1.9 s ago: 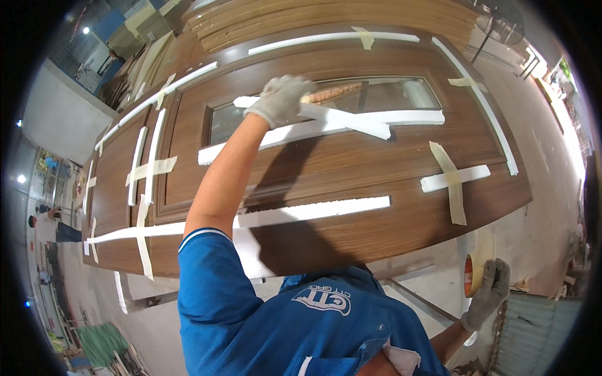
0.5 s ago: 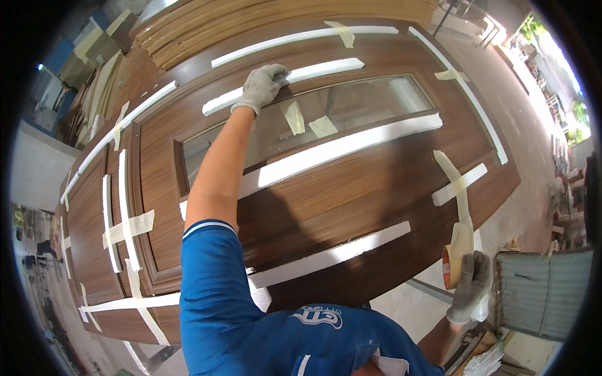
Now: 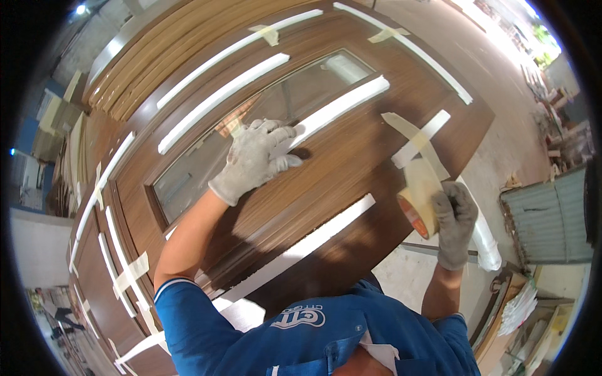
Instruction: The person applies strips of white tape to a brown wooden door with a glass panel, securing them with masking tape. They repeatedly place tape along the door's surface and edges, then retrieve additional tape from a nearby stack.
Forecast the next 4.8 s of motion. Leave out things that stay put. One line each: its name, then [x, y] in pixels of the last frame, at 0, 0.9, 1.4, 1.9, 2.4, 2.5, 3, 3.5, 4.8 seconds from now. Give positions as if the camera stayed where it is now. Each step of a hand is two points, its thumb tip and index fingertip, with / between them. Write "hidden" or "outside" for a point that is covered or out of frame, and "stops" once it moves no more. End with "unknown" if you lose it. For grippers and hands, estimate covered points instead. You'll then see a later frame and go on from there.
roll of masking tape: [420, 209] [326, 190] [290, 130] [284, 139] [275, 133] [272, 133] [252, 127] [285, 119] [264, 135]
left hand: [298, 157]/[291, 129] [197, 57]/[198, 60] [197, 61]/[198, 61] [210, 81]/[209, 80] [224, 79]/[215, 72] [228, 87]/[216, 81] [240, 116]/[231, 81] [242, 114]/[235, 78] [240, 111]/[229, 75]
right hand: [434, 193]/[437, 193] [316, 233]/[330, 146] [247, 146]/[242, 107] [238, 144]/[241, 123] [227, 135]/[230, 110] [224, 130]/[228, 110] [220, 117]/[225, 102] [258, 113]/[263, 108] [234, 166]/[239, 166]

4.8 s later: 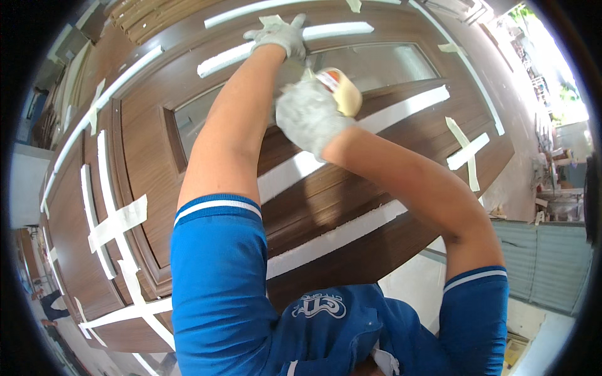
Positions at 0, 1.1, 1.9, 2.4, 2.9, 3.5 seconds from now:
roll of masking tape: [339, 92] [456, 185] [429, 183] [421, 160] [409, 154] [422, 157]
left hand: [302, 59]/[300, 19] [346, 127]/[355, 109] [418, 90]/[407, 89] [348, 47]/[339, 47] [337, 69]/[333, 54] [358, 128]/[361, 107]
right hand: [293, 113]/[296, 114] [465, 159]/[460, 165] [413, 209]/[446, 137] [422, 184]/[437, 131] [415, 157]/[415, 119] [412, 148]/[406, 117]

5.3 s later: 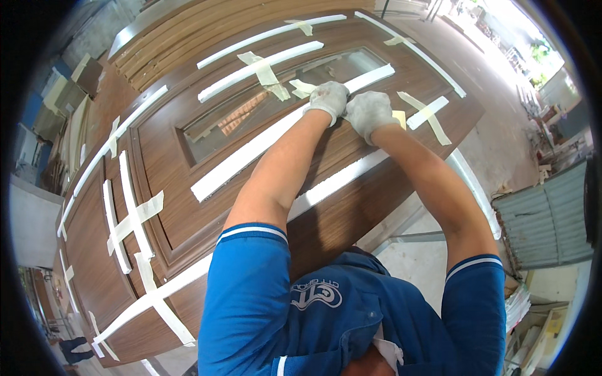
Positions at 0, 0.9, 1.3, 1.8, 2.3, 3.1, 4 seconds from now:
roll of masking tape: [393, 120] [434, 140] [429, 128] [441, 117] [481, 132] [462, 158] [443, 129]
left hand: [345, 104]/[343, 99] [344, 108]/[327, 95] [339, 123]/[318, 96] [326, 94]/[314, 81] [296, 95]/[298, 91] [454, 158]/[454, 139] [352, 94]/[346, 73]
right hand: [357, 114]/[356, 112] [428, 117]/[431, 117] [424, 110]/[429, 109] [442, 101]/[444, 100] [488, 118]/[488, 118] [473, 147]/[472, 147] [452, 154]/[444, 140]

